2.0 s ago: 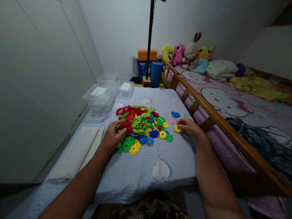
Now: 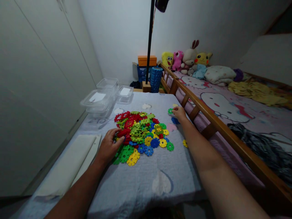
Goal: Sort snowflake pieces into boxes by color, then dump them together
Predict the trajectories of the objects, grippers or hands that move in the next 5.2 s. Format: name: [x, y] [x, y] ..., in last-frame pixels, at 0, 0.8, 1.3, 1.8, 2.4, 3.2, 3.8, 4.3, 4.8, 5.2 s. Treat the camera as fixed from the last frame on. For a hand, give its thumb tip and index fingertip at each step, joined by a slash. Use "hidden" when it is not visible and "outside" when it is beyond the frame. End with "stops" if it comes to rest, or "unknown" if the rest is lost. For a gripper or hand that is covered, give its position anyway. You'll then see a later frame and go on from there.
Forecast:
yellow snowflake disc: [166, 132] [166, 132] [166, 132] [166, 133] [186, 135] hidden hidden [187, 142] hidden hidden
lime green square frame piece: [158, 129] [158, 129] [158, 129] [158, 129] [158, 129] [158, 129] [161, 128] [170, 104] [167, 100] [167, 100]
left hand: [124, 137]/[122, 131] [125, 136]/[123, 131] [125, 136]/[123, 131] [125, 136]/[123, 131] [124, 136]/[123, 131] [124, 136]/[122, 131] [125, 123]/[123, 119] [124, 118]/[122, 117] stops

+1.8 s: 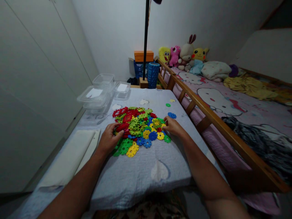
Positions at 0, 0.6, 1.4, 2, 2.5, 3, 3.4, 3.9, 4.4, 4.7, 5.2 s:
yellow snowflake disc: [163, 127] [183, 128] hidden hidden [183, 135] hidden hidden hidden hidden hidden hidden
lime green square frame piece: [156, 123] [156, 123] [156, 123] [158, 122] [167, 99] [165, 96] stops
lime green toothed plate: hidden hidden hidden hidden [148, 111] [148, 111] [148, 111] [148, 111] [152, 108] [159, 102] [168, 96]
left hand: [123, 130]/[122, 125] [123, 130]/[121, 125] [123, 130]/[121, 125] [123, 118]/[121, 114] [122, 113]/[120, 112] stops
right hand: [163, 128]/[162, 123] [183, 126]/[182, 125] [165, 127]/[164, 127] [162, 123]/[162, 121] [167, 100]/[171, 99] [167, 98]/[166, 98] [165, 100]/[163, 100] [151, 111]/[150, 108] [154, 108]/[153, 105] [160, 102]/[160, 100] [166, 94]/[169, 94]

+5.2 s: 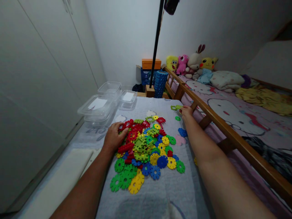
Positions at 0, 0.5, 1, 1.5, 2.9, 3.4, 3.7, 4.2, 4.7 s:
yellow snowflake disc: [156, 117] [156, 117] [155, 118] [168, 120] hidden hidden hidden hidden hidden
red toothed plate: [161, 120] [161, 120] [161, 120] [161, 120] [162, 122] [162, 115] [158, 109] [154, 108] [153, 108]
right hand: [176, 106]/[179, 105] [176, 109]/[175, 106] [157, 118]/[155, 116] [169, 119]/[168, 118] [168, 126]/[164, 123] [165, 118]/[162, 118] [160, 112]/[158, 111] [159, 112]/[156, 110] [161, 126]/[161, 124]

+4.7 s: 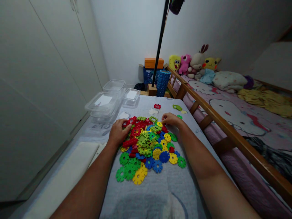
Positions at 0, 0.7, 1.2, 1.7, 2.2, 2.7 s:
red connector stick: [163, 124] [162, 109] [160, 108] stops
small red connector piece: [165, 129] [165, 129] [165, 129] [164, 129] [163, 109] [163, 107]
right hand: [163, 124]/[163, 122] [163, 110]/[163, 109] [161, 112]/[159, 110] [165, 131]/[164, 129] [163, 111]/[162, 110] [162, 108]/[162, 107]

